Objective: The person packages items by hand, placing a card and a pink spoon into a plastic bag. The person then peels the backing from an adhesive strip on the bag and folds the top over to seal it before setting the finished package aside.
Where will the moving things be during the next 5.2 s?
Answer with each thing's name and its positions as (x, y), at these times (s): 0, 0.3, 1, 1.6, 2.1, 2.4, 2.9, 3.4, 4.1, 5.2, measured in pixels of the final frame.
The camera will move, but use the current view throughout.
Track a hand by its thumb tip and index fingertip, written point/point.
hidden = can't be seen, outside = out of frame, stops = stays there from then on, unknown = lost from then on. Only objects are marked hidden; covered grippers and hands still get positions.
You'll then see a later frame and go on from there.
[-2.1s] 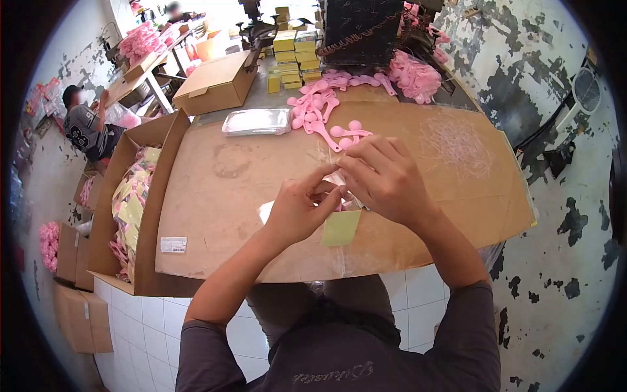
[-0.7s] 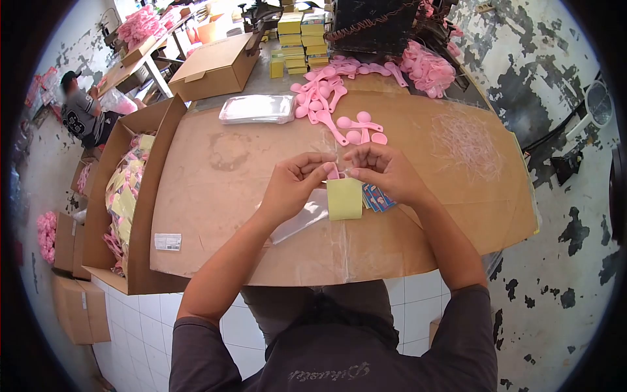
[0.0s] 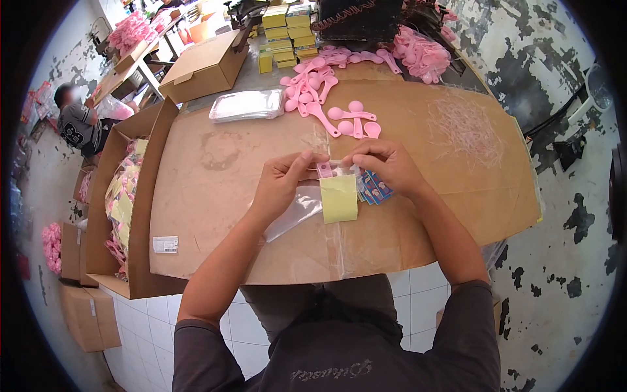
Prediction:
clear packet with card and pink spoon: (339, 193) (340, 192) (282, 189) hidden hidden hidden hidden hidden hidden hidden
blue picture card with yellow back: (379, 188) (379, 188) (393, 182) (384, 179) (346, 196) (354, 161) (346, 166) (322, 176) (304, 199) (296, 237)
clear plastic bag: (297, 211) (297, 211) (297, 211) (297, 211) (298, 206) (284, 200) (294, 217) (290, 216) (283, 219) (276, 244)
pink plastic spoon: (372, 131) (372, 131) (372, 131) (372, 131) (372, 131) (372, 131) (372, 131) (372, 131) (367, 125) (314, 216)
left hand: (314, 159)/(324, 154) (319, 164)/(327, 155) (265, 184)/(271, 171) (312, 182)/(307, 163) (306, 170)/(304, 167) (304, 160)/(303, 146) (326, 180)/(324, 157) (326, 180)/(323, 152) (322, 177)/(323, 158) (329, 197)/(342, 186)
right hand: (356, 164)/(347, 162) (352, 167)/(345, 155) (387, 175)/(377, 153) (388, 172)/(385, 160) (353, 191)/(349, 183) (362, 159)/(359, 142) (357, 163)/(353, 146) (350, 164)/(344, 149) (373, 130)/(378, 127) (349, 205)/(335, 201)

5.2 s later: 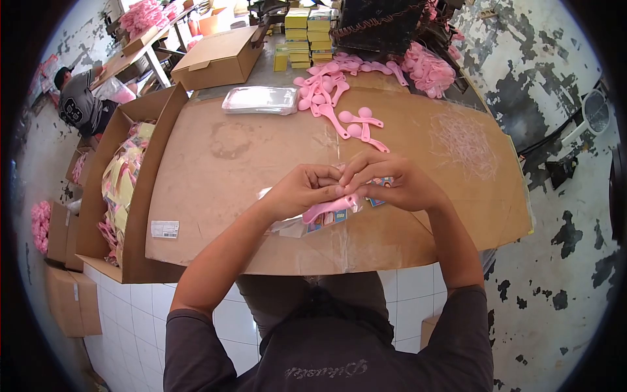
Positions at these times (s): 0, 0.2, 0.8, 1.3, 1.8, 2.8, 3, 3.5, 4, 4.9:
blue picture card with yellow back: (329, 215) (342, 210) (354, 193) (350, 210) (347, 209) (350, 182) (350, 181) (353, 187) (349, 180) hidden
clear plastic bag: (326, 212) (337, 206) (354, 186) (351, 201) (348, 199) (351, 179) (350, 180) (353, 188) (349, 182) hidden
pink plastic spoon: (328, 207) (342, 204) (360, 172) (356, 178) (353, 183) (347, 206) (347, 206) (353, 212) (350, 207) hidden
blue picture card with yellow back: (380, 188) (380, 188) (380, 188) (380, 188) (380, 188) (380, 188) (380, 188) (380, 188) (380, 188) (385, 169)
clear plastic bag: hidden hidden hidden hidden hidden (304, 208) (304, 208) (304, 208) (304, 208) (314, 197)
left hand: (342, 191)/(353, 182) (338, 174)/(350, 163) (352, 171)/(359, 152) (354, 175)/(355, 161) (347, 171)/(347, 161) (337, 158)/(341, 151) (334, 159)/(340, 152) (332, 162)/(340, 158) (339, 170)/(341, 156) (325, 174)/(321, 165)
right hand: (363, 198)/(351, 193) (361, 185)/(360, 180) (366, 162)/(369, 153) (366, 170)/(369, 160) (432, 138)/(430, 139) (362, 162)/(355, 152) (363, 160)/(358, 155) (369, 166)/(363, 162) (364, 182)/(355, 158) (393, 166)/(391, 153)

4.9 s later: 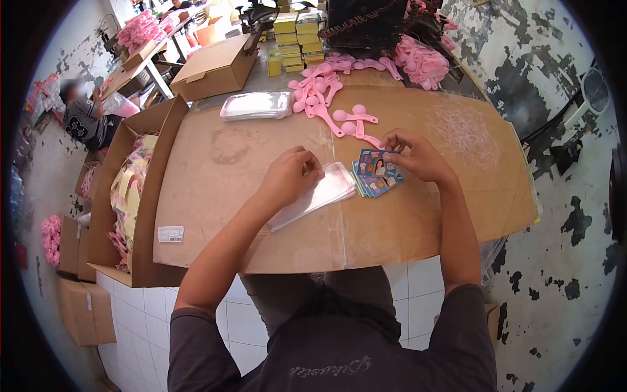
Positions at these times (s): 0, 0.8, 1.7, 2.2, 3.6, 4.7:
blue picture card with yellow back: (378, 164) (357, 156) (348, 181) (322, 182) (318, 186) (332, 200)
clear plastic bag: (312, 196) (307, 187) (313, 211) (313, 203) (311, 201) (332, 198)
pink plastic spoon: (352, 117) (352, 117) (352, 117) (352, 117) (361, 152) (333, 195)
left hand: (320, 173)/(315, 165) (316, 160)/(315, 147) (334, 184)/(335, 159) (327, 170)/(321, 143) (328, 173)/(330, 159) (326, 172)/(336, 157)
right hand: (387, 160)/(384, 147) (365, 151)/(360, 142) (357, 174)/(347, 162) (342, 176)/(340, 167) (380, 139)/(372, 138) (349, 171)/(339, 168)

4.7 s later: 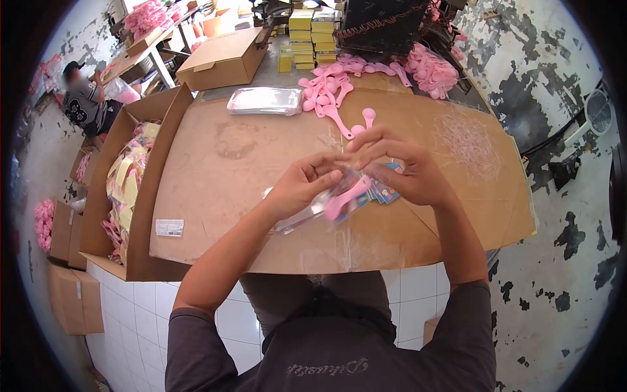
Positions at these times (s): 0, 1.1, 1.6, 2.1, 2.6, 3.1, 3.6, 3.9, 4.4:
blue picture card with yellow back: (348, 203) (344, 214) (337, 192) (342, 192) (350, 189) (353, 190) (352, 189) (349, 182) hidden
clear plastic bag: (342, 201) (347, 203) (337, 185) (342, 188) (350, 188) (353, 191) (352, 190) (348, 182) (128, 134)
pink plastic spoon: (346, 198) (354, 178) (334, 216) (343, 218) (348, 213) (351, 214) (351, 216) (351, 210) (127, 132)
left hand: (340, 174)/(349, 160) (355, 188)/(354, 162) (339, 156)/(341, 140) (337, 158)/(337, 144) (337, 164)/(341, 157) (331, 168)/(344, 163) (336, 168)/(343, 160) (339, 162)/(341, 151) (166, 159)/(174, 140)
right hand: (366, 175)/(357, 172) (362, 167)/(366, 157) (469, 137)/(462, 133) (385, 162)/(380, 148) (363, 164)/(357, 158) (374, 169)/(364, 164) (366, 176)/(358, 157) (363, 185)/(355, 160) (389, 168)/(386, 151)

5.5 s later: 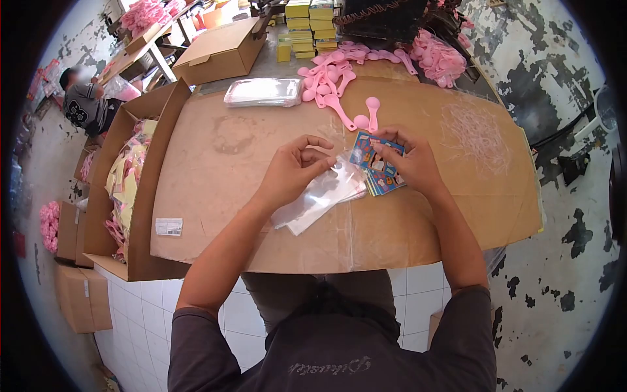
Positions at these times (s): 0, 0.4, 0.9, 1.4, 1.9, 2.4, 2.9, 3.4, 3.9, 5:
blue picture card with yellow back: (374, 153) (377, 162) (382, 154) (372, 167) (367, 180) (344, 167) (322, 184) (328, 182) (333, 195) hidden
clear plastic bag: (315, 197) (323, 206) (327, 207) (334, 209) (334, 209) (318, 201) (312, 199) (317, 197) (325, 201) (374, 173)
pink plastic spoon: (363, 123) (363, 123) (363, 123) (363, 123) (363, 123) (363, 123) (372, 129) (378, 143) (369, 164) (377, 168)
left hand: (331, 161)/(330, 150) (342, 173)/(343, 162) (346, 177)/(346, 174) (349, 178)/(348, 171) (350, 183)/(349, 154) (345, 179)/(344, 147) (339, 166)/(338, 143) (341, 171)/(340, 153) (347, 179)/(349, 165) (351, 191)/(361, 148)
right hand: (377, 147)/(375, 137) (374, 156)/(370, 145) (378, 151)/(376, 137) (370, 171)/(363, 159) (361, 172)/(354, 158) (367, 158)/(364, 152) (390, 137)/(386, 128) (403, 134)/(393, 131) (388, 147)/(376, 137) (388, 153)/(381, 144)

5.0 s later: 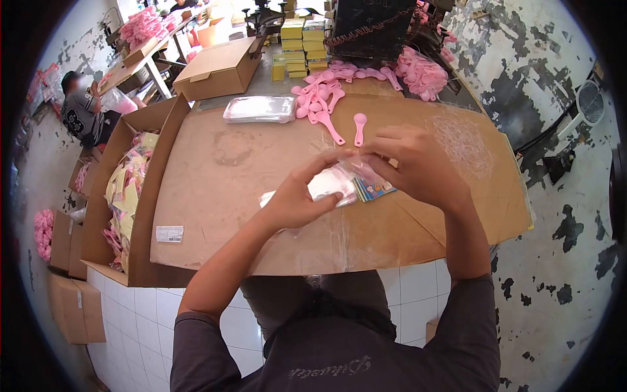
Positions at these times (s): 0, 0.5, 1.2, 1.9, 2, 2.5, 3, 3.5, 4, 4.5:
blue picture card with yellow back: hidden (351, 210) (333, 200) (342, 199) (343, 200) (351, 193) (350, 196) (350, 193) (284, 170) hidden
clear plastic bag: (361, 171) (353, 200) (334, 189) (342, 192) (344, 195) (351, 191) (350, 194) (350, 191) (284, 170) hidden
pink plastic spoon: (364, 172) (357, 182) (337, 172) (343, 172) (344, 171) (345, 170) (347, 169) hidden hidden hidden
left hand: (342, 194)/(350, 156) (351, 182)/(351, 159) (331, 165)/(334, 153) (335, 167)/(337, 157) (336, 168)/(337, 159) (336, 167)/(341, 162) (329, 166)/(338, 165) (331, 169)/(337, 163) (262, 172)/(262, 164) (135, 197)/(117, 184)
right hand: (373, 158)/(367, 151) (365, 156)/(366, 149) (457, 134)/(453, 134) (365, 172)/(356, 158) (350, 181)/(342, 168) (360, 166)/(354, 165) (368, 167)/(357, 169) (361, 183)/(350, 162) (363, 175)/(356, 153) (342, 205)/(337, 175)

